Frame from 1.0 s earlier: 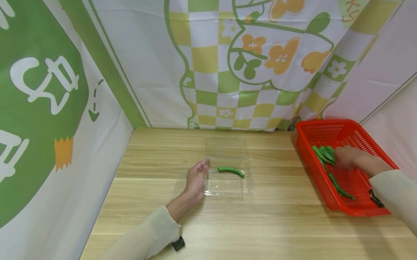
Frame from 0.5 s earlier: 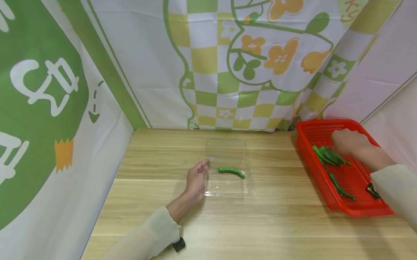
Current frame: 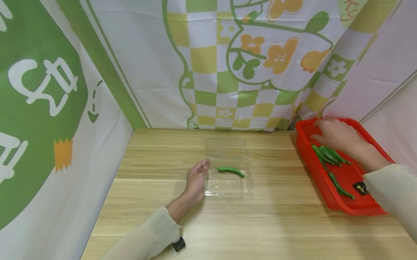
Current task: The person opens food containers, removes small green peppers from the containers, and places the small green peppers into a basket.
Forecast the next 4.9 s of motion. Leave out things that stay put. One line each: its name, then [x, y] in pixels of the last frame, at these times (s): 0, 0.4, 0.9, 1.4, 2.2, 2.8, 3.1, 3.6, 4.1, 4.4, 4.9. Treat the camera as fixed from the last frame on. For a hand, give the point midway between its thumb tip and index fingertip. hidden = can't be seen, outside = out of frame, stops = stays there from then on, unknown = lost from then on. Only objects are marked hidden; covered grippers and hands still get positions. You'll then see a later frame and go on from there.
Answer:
small curved green pepper: [231, 170] [231, 170] [231, 170] [231, 170] [231, 170] [231, 170] [231, 170] [220, 170] [220, 169] [221, 169] [226, 163]
right hand: [306, 134] [283, 136] [257, 144] [238, 156] [224, 166] [222, 170] [218, 170] [219, 174] [220, 172] [219, 171] [222, 165]

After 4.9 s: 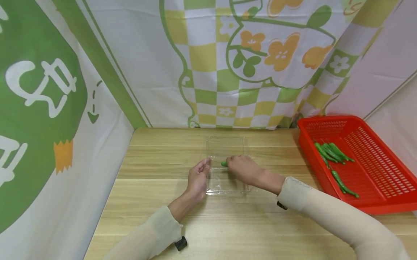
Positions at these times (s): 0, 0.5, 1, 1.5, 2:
small curved green pepper: [225, 164] [234, 155] [252, 145] [275, 134] hidden
right hand: [223, 165] [234, 157] [252, 147] [273, 138] unknown

